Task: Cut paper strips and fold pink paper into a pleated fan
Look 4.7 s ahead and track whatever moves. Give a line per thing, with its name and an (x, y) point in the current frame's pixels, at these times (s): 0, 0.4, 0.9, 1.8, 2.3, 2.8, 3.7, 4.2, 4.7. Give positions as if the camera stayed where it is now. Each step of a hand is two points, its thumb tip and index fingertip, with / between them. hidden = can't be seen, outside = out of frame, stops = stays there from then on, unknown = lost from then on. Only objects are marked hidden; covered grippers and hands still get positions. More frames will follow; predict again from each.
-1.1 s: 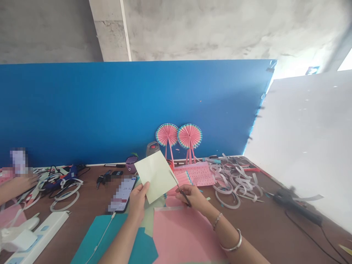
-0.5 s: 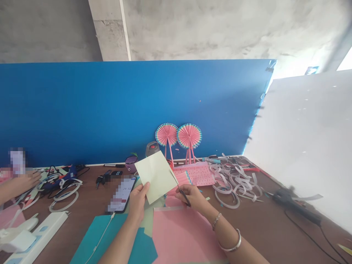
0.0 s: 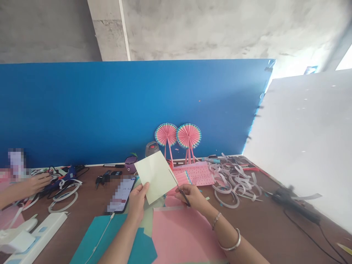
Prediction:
pale green paper sheet: (156, 177) (158, 178) (158, 179) (159, 179) (160, 180) (161, 181) (163, 182) stops
left hand: (151, 182)/(152, 181) (153, 183)/(155, 183) (153, 183)/(155, 183) (153, 183)/(155, 182) (154, 184)/(156, 183) (154, 184)/(157, 184) (156, 186)/(159, 185) (155, 186)/(159, 186) (158, 186)/(161, 188)

